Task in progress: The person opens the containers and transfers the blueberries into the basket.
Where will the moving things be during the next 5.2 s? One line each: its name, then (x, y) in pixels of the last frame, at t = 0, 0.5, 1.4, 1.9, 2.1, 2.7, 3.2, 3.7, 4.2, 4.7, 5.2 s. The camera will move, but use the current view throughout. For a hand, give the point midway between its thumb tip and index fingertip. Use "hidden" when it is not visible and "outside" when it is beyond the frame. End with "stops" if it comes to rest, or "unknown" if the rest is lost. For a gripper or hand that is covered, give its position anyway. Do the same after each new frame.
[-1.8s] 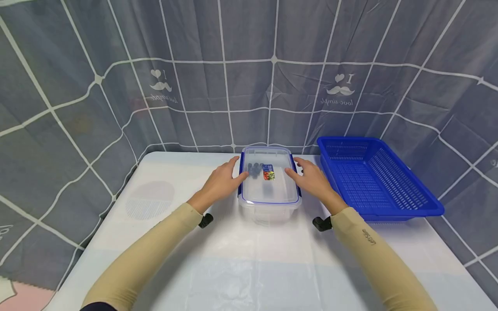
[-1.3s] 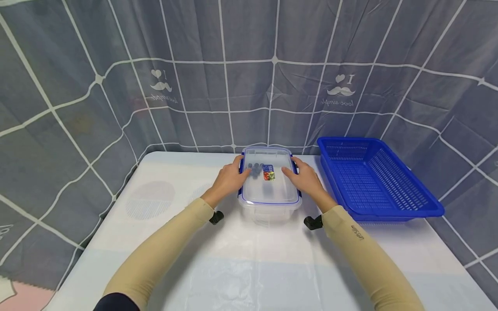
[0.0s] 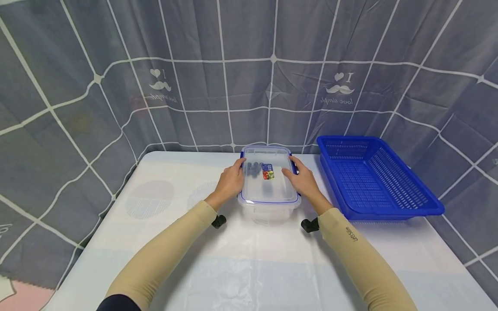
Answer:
right hand: (284, 162) (285, 162) (284, 162) (285, 162) (285, 161) (289, 160) (290, 160) (293, 166) (291, 164) (287, 166) (287, 165)

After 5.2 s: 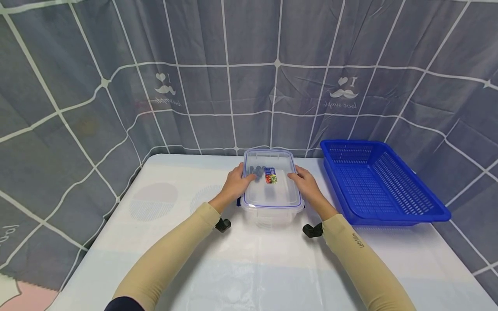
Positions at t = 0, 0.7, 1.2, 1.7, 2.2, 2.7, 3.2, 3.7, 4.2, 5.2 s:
clear plastic lid with blue rim and sticker: (271, 178) (272, 173) (272, 172) (271, 167) (259, 161) (240, 158) (221, 159) (203, 164) (192, 170) (189, 183)
left hand: (247, 167) (246, 163) (245, 159) (243, 153) (230, 146) (213, 145) (197, 149) (183, 161) (172, 166) (169, 173)
right hand: (290, 169) (292, 164) (293, 161) (292, 156) (280, 150) (261, 147) (241, 149) (224, 160) (214, 168) (207, 182)

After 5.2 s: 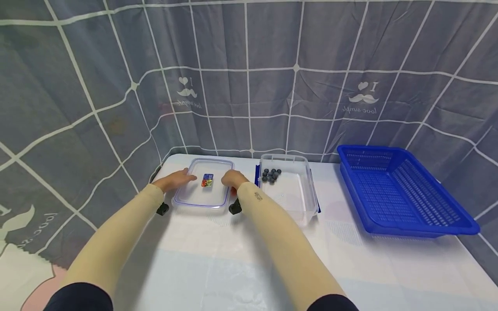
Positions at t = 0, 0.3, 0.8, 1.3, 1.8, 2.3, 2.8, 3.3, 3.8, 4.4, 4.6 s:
left hand: (188, 173) (187, 173) (188, 170) (206, 164) (226, 166) (240, 169) (254, 178) (261, 187) stops
right hand: (224, 182) (224, 184) (226, 182) (235, 172) (242, 160) (257, 156) (277, 157) (292, 162) (299, 163) stops

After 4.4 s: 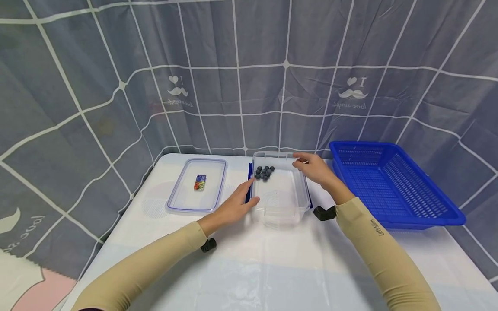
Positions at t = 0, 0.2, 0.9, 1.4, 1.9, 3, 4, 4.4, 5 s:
right hand: (290, 159) (288, 158) (277, 152) (270, 149) (266, 156) (272, 169) stops

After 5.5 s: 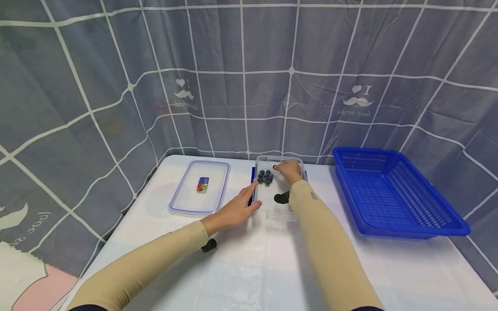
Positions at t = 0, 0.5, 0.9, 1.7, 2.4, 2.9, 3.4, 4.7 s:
blueberry: (275, 167) (273, 160) (275, 153) (300, 140) (340, 150) (359, 165) (363, 176) hidden
right hand: (274, 167) (271, 161) (273, 154) (299, 140) (340, 148) (365, 167) (371, 178) (339, 154)

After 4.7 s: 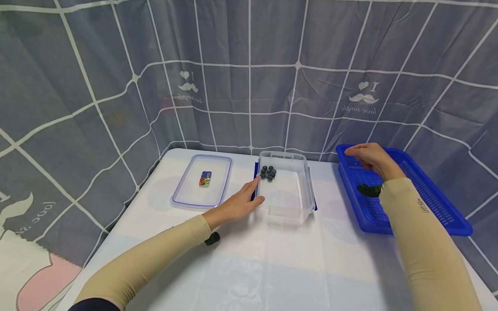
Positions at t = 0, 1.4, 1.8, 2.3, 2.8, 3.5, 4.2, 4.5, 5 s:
right hand: (344, 152) (284, 149) (274, 152) (273, 159) (273, 162) (274, 169) stops

